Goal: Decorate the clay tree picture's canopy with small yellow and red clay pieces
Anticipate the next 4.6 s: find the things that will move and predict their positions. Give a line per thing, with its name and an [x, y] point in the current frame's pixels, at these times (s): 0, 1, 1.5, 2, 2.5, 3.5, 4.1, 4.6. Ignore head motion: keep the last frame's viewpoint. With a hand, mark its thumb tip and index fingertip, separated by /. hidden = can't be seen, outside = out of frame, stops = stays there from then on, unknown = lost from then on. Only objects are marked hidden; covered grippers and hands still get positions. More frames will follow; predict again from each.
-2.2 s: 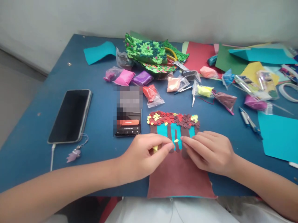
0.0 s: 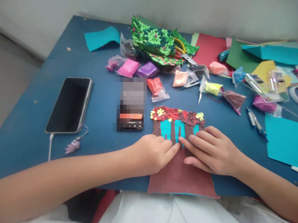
clay tree picture: [180, 154] [180, 154] [180, 154] [180, 154] [180, 154] [180, 153] [182, 158] [182, 160]
right hand: [186, 158]/[183, 141] [189, 146]/[183, 142] [187, 145]/[182, 143] [188, 148]/[182, 144] [189, 149]/[183, 146] [202, 142]/[207, 154] [200, 138]/[195, 137] [202, 137]/[196, 136]

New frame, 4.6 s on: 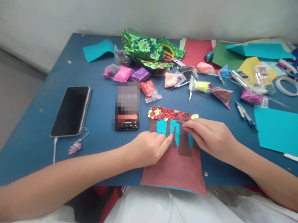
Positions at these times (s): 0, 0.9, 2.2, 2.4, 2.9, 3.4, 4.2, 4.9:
yellow clay lump: hidden hidden [148, 139] [149, 140] [149, 141] [151, 143] [152, 145] [153, 152]
small yellow clay piece: hidden hidden [188, 145] hidden hidden hidden hidden [187, 153]
left hand: [166, 144]/[172, 137] [168, 148]/[173, 147] [162, 130]/[159, 146] [163, 132]/[158, 149] [163, 134]/[157, 150] [163, 136]/[151, 151] [164, 138]/[149, 152] [167, 145]/[150, 157]
right hand: [190, 129]/[185, 129] [188, 139]/[194, 145] [190, 156]/[188, 148] [198, 142]/[197, 145] [195, 133]/[196, 145] [195, 132]/[203, 140] [194, 130]/[200, 138] [183, 155]/[190, 161]

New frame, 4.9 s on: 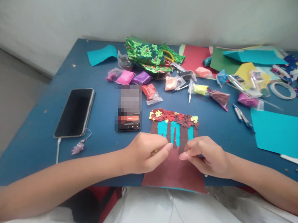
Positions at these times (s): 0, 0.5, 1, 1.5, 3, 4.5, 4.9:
yellow clay lump: [156, 151] hidden hidden hidden [168, 119] [171, 122] [173, 120]
small yellow clay piece: [187, 152] [185, 161] [184, 161] [182, 160] [179, 124] stops
left hand: [168, 145]/[153, 156] [174, 158]/[175, 160] [172, 167]/[181, 161] [175, 164]/[178, 161] [177, 126]/[177, 129] [177, 126]/[177, 132] [177, 125]/[175, 130]
right hand: [184, 154]/[191, 160] [191, 162]/[189, 168] [184, 161]/[188, 162] [180, 162]/[187, 158] [189, 124]/[187, 123] [192, 129]/[184, 128] [191, 129]/[183, 128]

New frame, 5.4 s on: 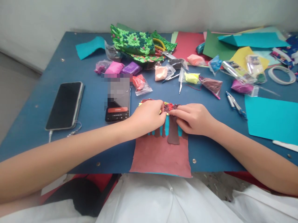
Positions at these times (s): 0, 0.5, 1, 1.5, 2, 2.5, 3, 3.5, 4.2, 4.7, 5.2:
yellow clay lump: [159, 109] [159, 109] [158, 132] hidden hidden hidden hidden hidden [134, 125] [133, 125] [138, 131]
small yellow clay piece: hidden hidden hidden [166, 128] [165, 130] [164, 131] [164, 133] [149, 119] [151, 119] [150, 121] [155, 126]
left hand: [163, 113]/[159, 115] [163, 113]/[164, 116] [161, 134]/[166, 134] [146, 122]/[157, 125] [148, 125]/[158, 131] [149, 129]/[159, 134] [146, 129]/[155, 137] [147, 125]/[155, 121] [150, 122]/[153, 129] [152, 122]/[155, 127] [153, 129]/[159, 130]
right hand: [178, 116]/[170, 115] [179, 116]/[171, 114] [169, 138]/[164, 133] [168, 133]/[170, 132] [173, 131]/[165, 126] [168, 128]/[175, 138] [161, 141]/[167, 137] [168, 128]/[151, 125] [155, 140]/[153, 120] [159, 139]/[155, 118] [164, 135]/[158, 128]

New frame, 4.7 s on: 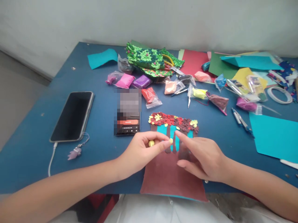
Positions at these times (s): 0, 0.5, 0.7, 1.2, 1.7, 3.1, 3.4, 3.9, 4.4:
yellow clay lump: [151, 143] [154, 149] [157, 153] hidden hidden hidden hidden [181, 138] hidden
small yellow clay piece: [171, 141] [174, 145] [175, 145] [181, 133] [181, 132] stops
left hand: [171, 142]/[173, 146] [171, 148]/[175, 149] [171, 151]/[178, 147] [171, 131]/[169, 134] [173, 127]/[172, 130] [172, 130]/[175, 130] [174, 131]/[176, 130] [183, 140]/[191, 139] [188, 161]/[197, 162]
right hand: [181, 161]/[175, 138] [182, 154]/[177, 147] [182, 151]/[177, 147] [187, 138]/[182, 136] [187, 137]/[183, 135] [190, 134]/[182, 130] [190, 133]/[183, 129] [193, 155]/[189, 148] [210, 165]/[190, 157]

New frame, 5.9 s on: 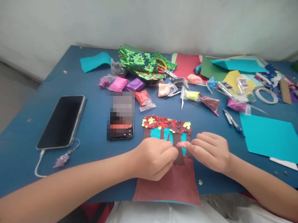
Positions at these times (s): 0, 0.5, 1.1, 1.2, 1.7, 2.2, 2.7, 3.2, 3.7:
small yellow clay piece: [183, 136] [180, 135] [176, 131] [177, 124] [175, 129] stops
left hand: [171, 154]/[170, 160] [171, 146]/[170, 153] [167, 135]/[169, 145] [166, 141]/[169, 146] [163, 141]/[164, 147] [164, 141]/[165, 146] [165, 141]/[166, 146] [174, 148]/[178, 142] [185, 169]/[190, 153]
right hand: [183, 144]/[192, 154] [179, 157]/[181, 138] [188, 145]/[177, 129] [193, 140]/[178, 126] [193, 140]/[175, 129] [194, 138]/[176, 127] [195, 138]/[177, 128] [189, 144]/[180, 134] [190, 175]/[176, 166]

